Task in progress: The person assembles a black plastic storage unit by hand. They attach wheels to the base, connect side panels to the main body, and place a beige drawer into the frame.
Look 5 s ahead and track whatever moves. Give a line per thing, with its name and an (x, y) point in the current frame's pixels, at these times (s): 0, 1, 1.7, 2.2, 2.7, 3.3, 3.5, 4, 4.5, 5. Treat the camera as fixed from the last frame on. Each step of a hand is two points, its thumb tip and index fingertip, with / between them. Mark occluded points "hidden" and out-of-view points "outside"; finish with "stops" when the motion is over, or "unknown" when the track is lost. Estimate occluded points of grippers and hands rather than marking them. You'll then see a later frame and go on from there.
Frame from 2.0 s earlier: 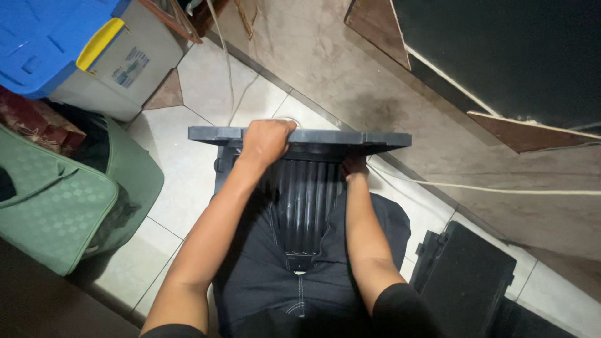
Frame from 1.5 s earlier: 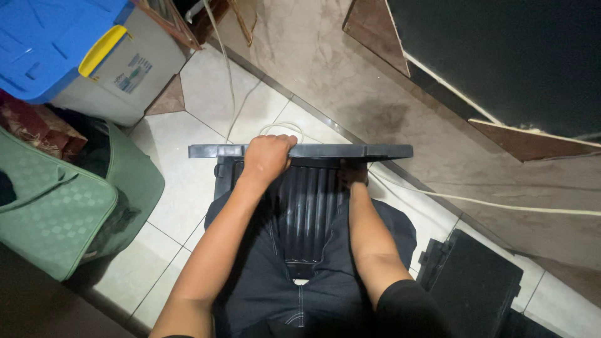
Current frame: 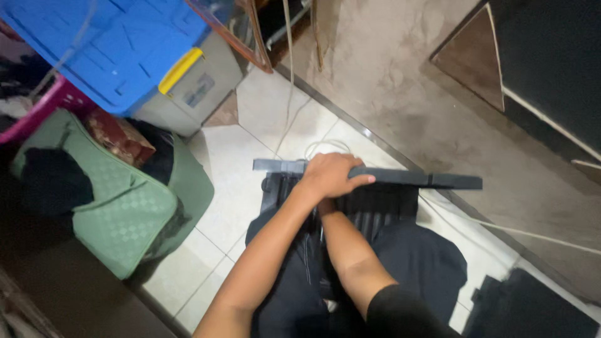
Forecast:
large black plastic back panel: (366, 180) (385, 186) hidden hidden hidden hidden hidden hidden (375, 193) (375, 193)
black patterned plastic side panel: hidden hidden hidden hidden hidden hidden outside outside (486, 286) (398, 242)
left hand: (375, 180)/(361, 168) (336, 140)/(326, 130) outside outside outside outside outside outside (411, 277)/(401, 268) (356, 264)/(364, 238)
right hand: (340, 165)/(333, 158) outside outside outside outside outside outside outside outside (465, 323)/(482, 305)

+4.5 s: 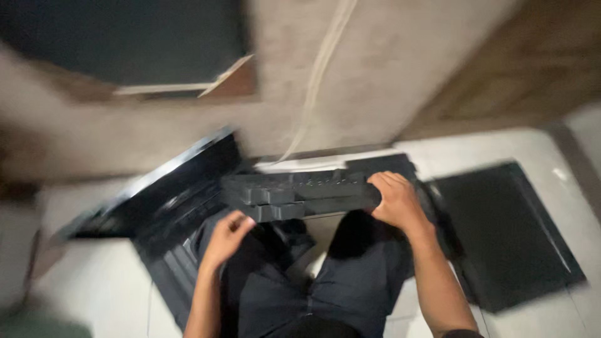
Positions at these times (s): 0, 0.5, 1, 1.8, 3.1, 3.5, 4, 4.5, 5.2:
black patterned plastic side panel: (305, 205) (214, 244) (185, 229) (211, 222) (269, 194) (276, 191) (285, 184) (277, 180) (273, 176)
black patterned plastic side panel: (300, 186) (235, 210) (184, 220) (143, 243) (188, 243) stops
left hand: (250, 223)/(247, 224) (162, 247)/(161, 227) (87, 263)/(90, 274) (51, 300)/(65, 310) (303, 258)/(283, 231) (322, 244)/(310, 216) (286, 205)/(273, 195) (296, 219)/(283, 200) (297, 215)/(281, 197)
right hand: (369, 201)/(371, 186) (274, 217)/(264, 198) (238, 210)/(243, 175) (284, 191)/(287, 185) (277, 136)/(281, 123) (296, 160)/(302, 138) (283, 167)/(287, 136) (314, 216)/(299, 186) (308, 212)/(289, 184)

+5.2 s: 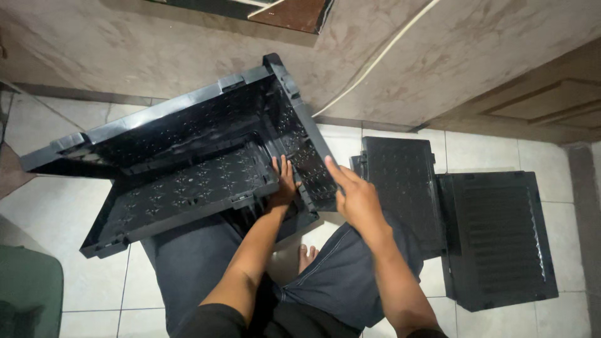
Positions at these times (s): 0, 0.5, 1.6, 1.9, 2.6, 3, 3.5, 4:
black patterned plastic side panel: (183, 197) (183, 197) (183, 197) (183, 197) (183, 197) (202, 186) (194, 188) (95, 228)
left hand: (302, 183)/(288, 161) (300, 182)/(290, 158) (300, 176)/(285, 150) (298, 170)/(272, 125) (283, 179)/(270, 165) (192, 239)/(199, 232) (88, 221)/(69, 210) (15, 270)/(16, 264)
right hand: (339, 191)/(327, 156) (331, 205)/(334, 190) (303, 188)/(285, 208) (303, 190)/(282, 219) (268, 199)/(278, 182) (270, 188)/(278, 164) (275, 145)/(281, 175) (79, 238)/(91, 219)

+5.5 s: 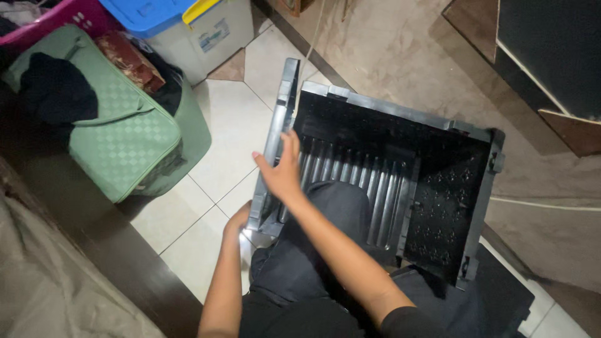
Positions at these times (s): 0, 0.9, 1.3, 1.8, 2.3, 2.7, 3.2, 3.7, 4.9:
black patterned plastic side panel: (275, 150) (282, 157) (276, 158) (277, 165) (279, 165) (278, 158) (278, 163) (284, 163) (298, 173)
left hand: (267, 201)/(271, 199) (276, 189)/(280, 189) (288, 160)/(275, 126) (285, 164)/(278, 125) (285, 165)/(278, 125) (281, 168)/(278, 128) (277, 168)/(274, 127) (285, 171)/(278, 130) (431, 139)/(446, 111)
right hand: (256, 155)/(279, 136) (268, 185)/(277, 162) (280, 165)/(277, 165) (288, 143)/(302, 152) (286, 147)/(289, 161) (295, 137)/(301, 137) (374, 103)/(385, 101) (370, 115)/(396, 89) (450, 209)/(491, 196)

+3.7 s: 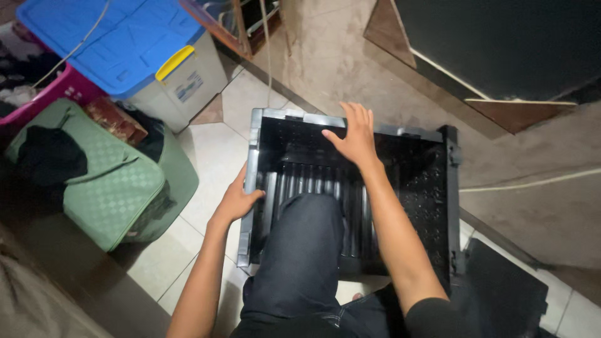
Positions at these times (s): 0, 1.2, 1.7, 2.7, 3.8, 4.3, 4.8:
large black plastic back panel: (343, 141) (339, 145) (355, 144) stops
black patterned plastic side panel: (434, 202) (423, 205) (442, 215) stops
black patterned plastic side panel: (252, 186) (296, 198) stops
left hand: (258, 195)/(247, 158) (389, 143)/(396, 116) (389, 224)/(391, 204) outside (487, 323)/(482, 319) outside (524, 284)/(515, 251)
right hand: (325, 131)/(342, 104) (421, 206)/(454, 186) outside outside outside outside outside

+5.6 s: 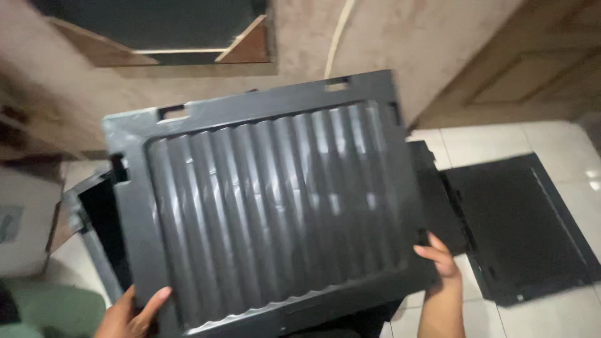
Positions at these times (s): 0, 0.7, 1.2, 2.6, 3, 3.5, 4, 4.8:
black ribbed plastic shelf panel: (272, 211) (213, 198) (215, 212) (203, 215) (205, 211) (197, 207) (192, 196) (191, 195)
left hand: (166, 289)/(153, 284) (101, 290)/(99, 302) (111, 309)/(107, 321) (105, 329)/(93, 316) outside/(103, 327) (102, 328)/(91, 319) (285, 203)/(289, 173) (314, 193)/(319, 166)
right hand: (420, 249)/(407, 228) (317, 175)/(315, 168) (323, 179)/(322, 180) (319, 177)/(316, 173) (322, 182)/(320, 175) (324, 189)/(321, 172) (321, 213)/(325, 180) (326, 213)/(326, 198)

